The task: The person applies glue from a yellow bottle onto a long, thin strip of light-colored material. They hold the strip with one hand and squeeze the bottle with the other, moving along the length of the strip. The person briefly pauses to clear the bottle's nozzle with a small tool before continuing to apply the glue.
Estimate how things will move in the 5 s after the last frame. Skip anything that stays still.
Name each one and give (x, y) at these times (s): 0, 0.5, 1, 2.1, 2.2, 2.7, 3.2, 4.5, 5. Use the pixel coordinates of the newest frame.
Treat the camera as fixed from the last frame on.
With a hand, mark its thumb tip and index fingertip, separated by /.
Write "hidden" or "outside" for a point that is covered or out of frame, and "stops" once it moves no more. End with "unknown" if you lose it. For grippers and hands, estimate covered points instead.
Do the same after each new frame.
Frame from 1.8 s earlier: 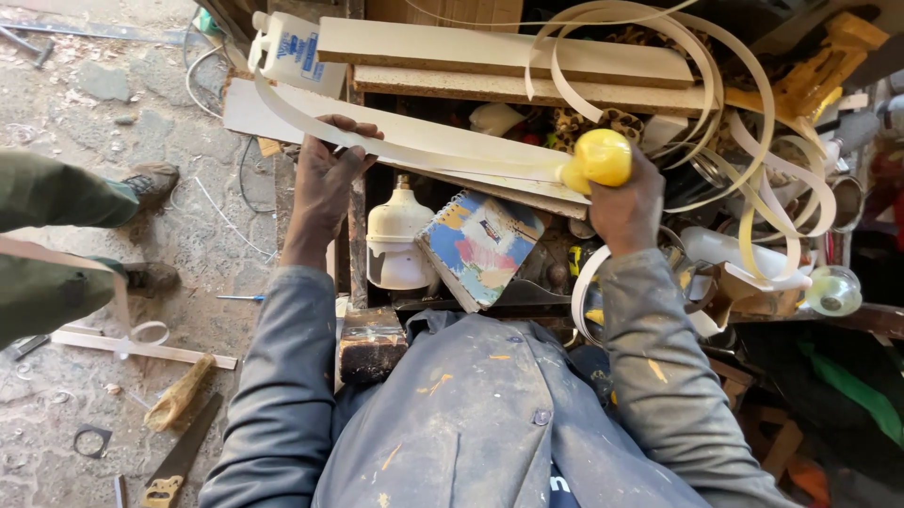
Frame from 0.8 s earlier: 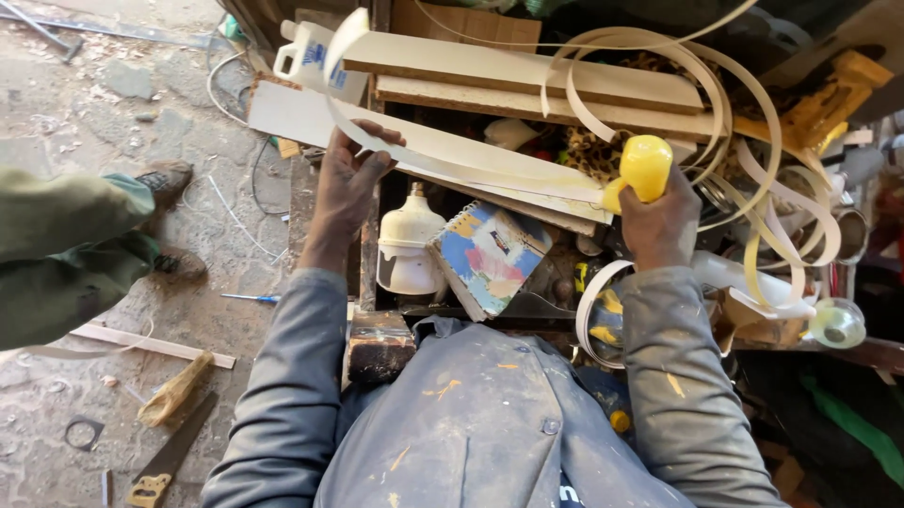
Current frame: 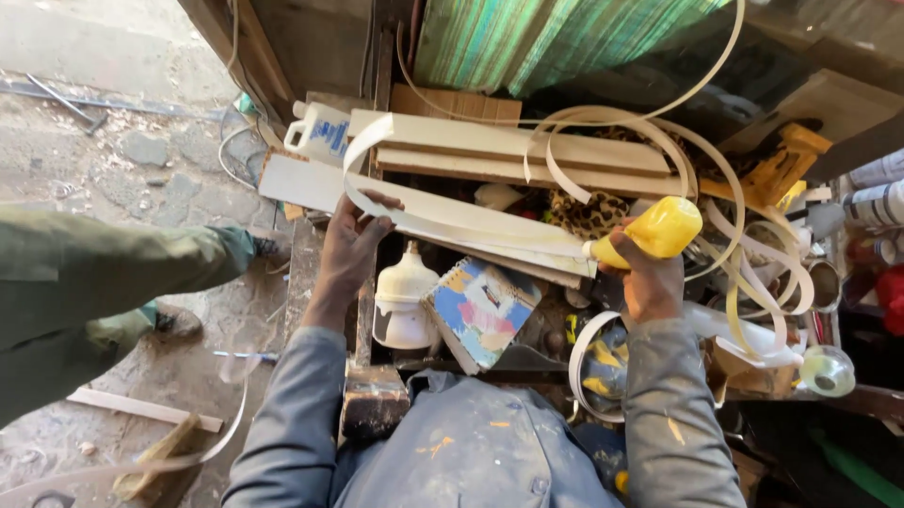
yellow glue bottle: (650, 234) (656, 230) (632, 223) (642, 228) (618, 228) (626, 228) (690, 227) (686, 234) (629, 229)
right hand: (610, 228)/(625, 221) (619, 235)/(631, 229) (609, 232)/(624, 221) (613, 229)/(636, 223) (595, 235)/(615, 225) (608, 238)/(630, 218) (655, 223)/(679, 221) (647, 232)/(675, 219) (573, 248)/(609, 228)

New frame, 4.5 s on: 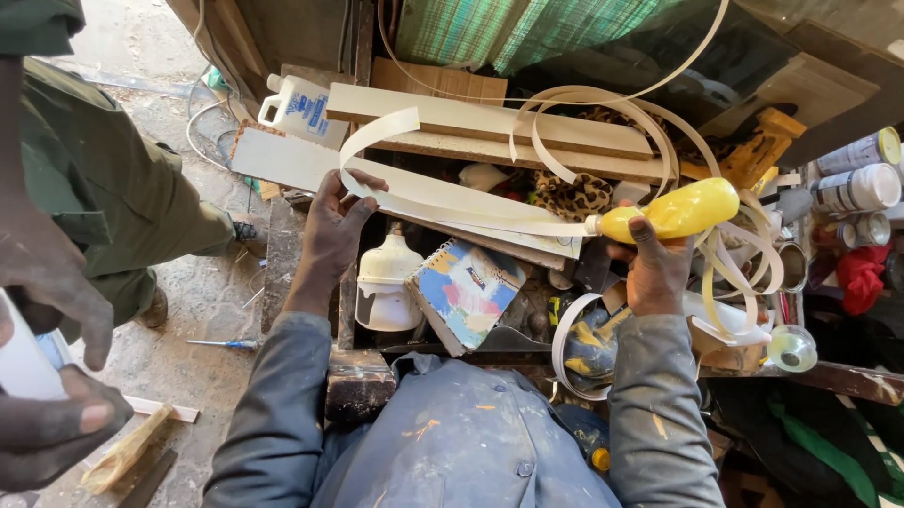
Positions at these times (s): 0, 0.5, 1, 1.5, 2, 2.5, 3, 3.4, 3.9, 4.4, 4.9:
yellow glue bottle: (670, 213) (614, 210) (619, 217) (626, 221) (662, 222) (646, 213) (580, 200) (578, 205) (571, 208) (582, 206) (617, 216)
right hand: (633, 211)/(659, 199) (559, 228)/(594, 209) (578, 229)/(598, 213) (580, 222)/(609, 206) (630, 215)/(639, 206) (597, 214)/(612, 199) (538, 207)/(553, 193) (540, 206)/(559, 195) (541, 207)/(569, 204) (546, 210)/(568, 201) (605, 203)/(599, 204)

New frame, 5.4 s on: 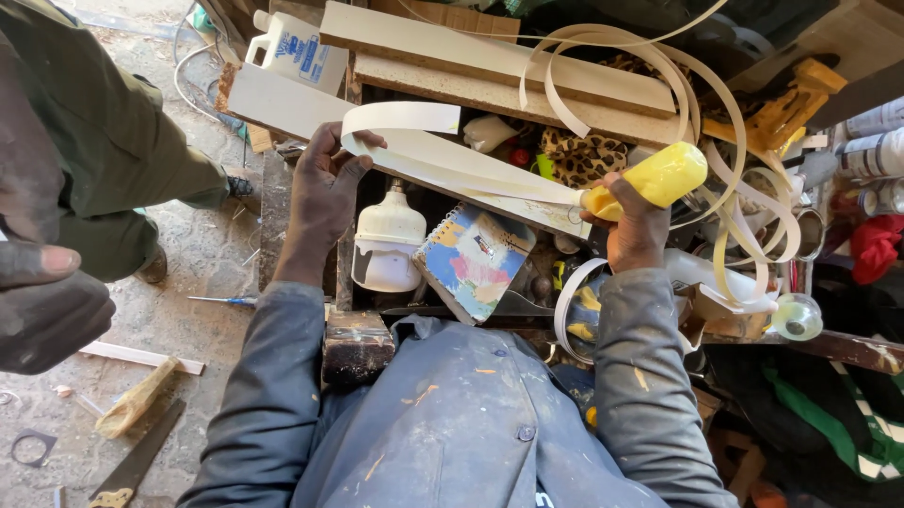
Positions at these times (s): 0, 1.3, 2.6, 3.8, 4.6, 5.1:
yellow glue bottle: (650, 182) (599, 164) (599, 165) (539, 180) (514, 179) (511, 185)
long white edging strip: (379, 157) (337, 146) (342, 154) stops
left hand: (369, 152)/(365, 139) (326, 139)/(325, 128) (330, 146)/(324, 124) (331, 150)/(329, 133) stops
right hand: (609, 172)/(627, 175) (573, 174)/(586, 165) (551, 181)/(592, 157) (504, 192)/(533, 161) (483, 192)/(511, 163) (486, 191)/(505, 168)

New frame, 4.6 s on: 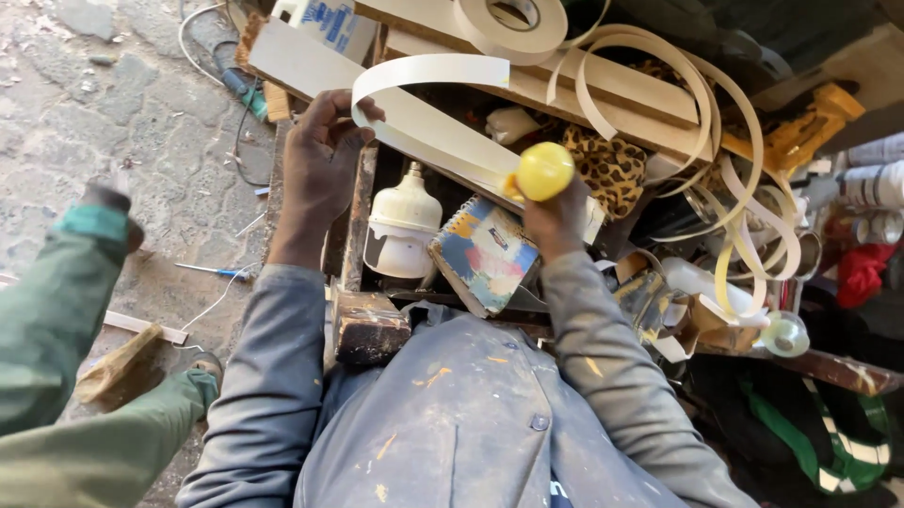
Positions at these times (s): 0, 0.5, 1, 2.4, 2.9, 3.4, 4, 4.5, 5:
yellow glue bottle: (541, 174) (540, 179) (647, 193) (696, 225) (690, 227) (648, 203) (628, 192) (664, 206) (681, 215)
long white edging strip: (383, 133) (389, 135) (387, 132) (395, 132) (394, 133) (393, 133) (389, 133) (364, 125) (354, 126)
left hand: (372, 127)/(372, 108) (375, 128)/(376, 109) (374, 124)/(374, 105) (380, 125)/(383, 109) (379, 126)/(382, 108) (377, 131)/(383, 105) (374, 125)/(376, 109) (352, 119)/(351, 100) (340, 121)/(336, 97)
right hand: (509, 184)/(539, 157) (513, 183)/(535, 162) (600, 195)/(634, 172) (755, 222)/(691, 216) (734, 218)/(688, 226) (660, 187)/(650, 169) (621, 175)/(622, 173) (680, 183)/(666, 190) (728, 201)/(679, 200)

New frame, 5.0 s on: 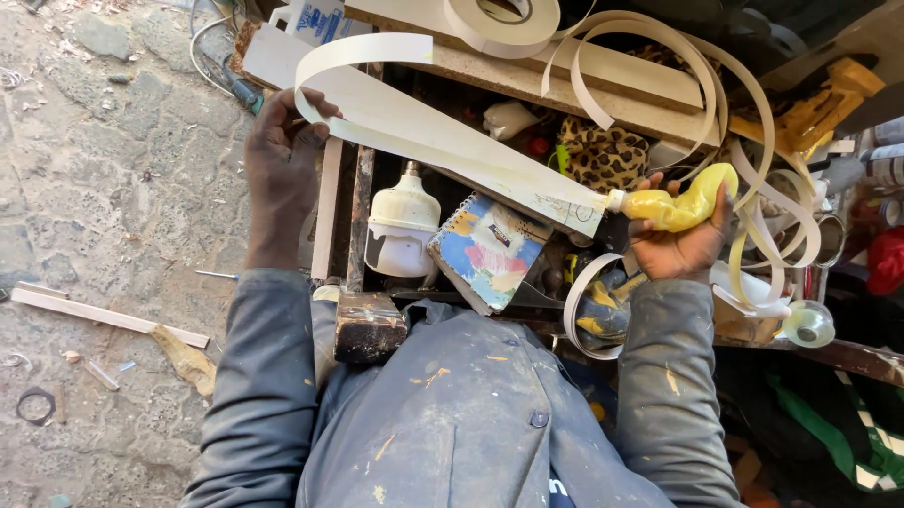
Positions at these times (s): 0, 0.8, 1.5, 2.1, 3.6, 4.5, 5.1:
yellow glue bottle: (679, 203) (727, 194) (658, 171) (613, 163) (590, 151) (560, 157) (632, 179)
long white edging strip: (339, 128) (336, 139) (411, 164) (413, 169) (395, 153) (393, 145) (340, 117)
left hand: (326, 125)/(319, 101) (321, 136)/(323, 117) (389, 148)/(401, 114) (400, 150)/(406, 111) (378, 131)/(383, 99) (387, 138)/(380, 106) (323, 102)/(323, 77)
right hand: (727, 187)/(677, 188) (720, 219)/(712, 191) (616, 186)/(647, 162) (581, 175)/(609, 156) (563, 158)/(592, 137) (537, 163)/(568, 140) (602, 178)/(632, 161)

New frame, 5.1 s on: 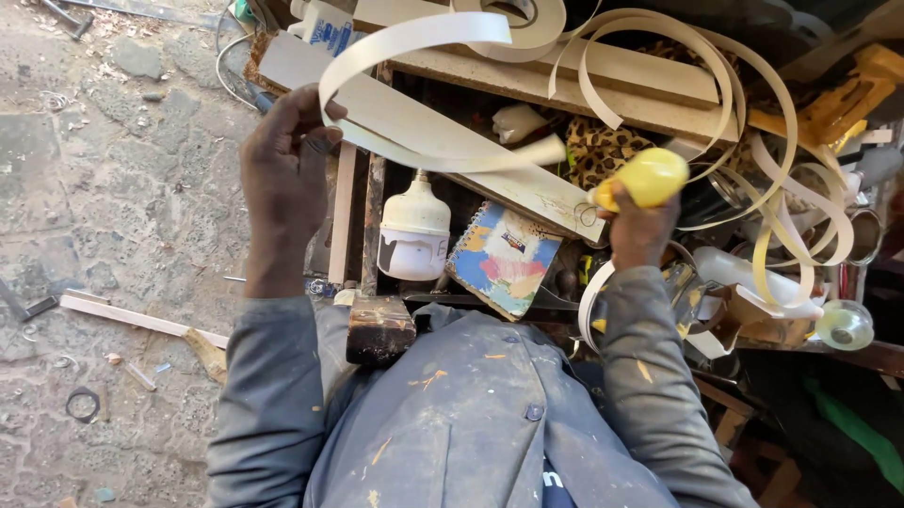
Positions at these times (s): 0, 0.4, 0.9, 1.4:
yellow glue bottle: (643, 181) (735, 244) (796, 303) (787, 344)
long white edging strip: (346, 131) (367, 118) outside (662, 52)
left hand: (330, 118)/(329, 94) (366, 122)/(365, 83) outside (691, 79)/(668, 73)
right hand: (612, 180)/(642, 162) (725, 234)/(720, 224) (807, 309)/(784, 276) (771, 345)/(780, 322)

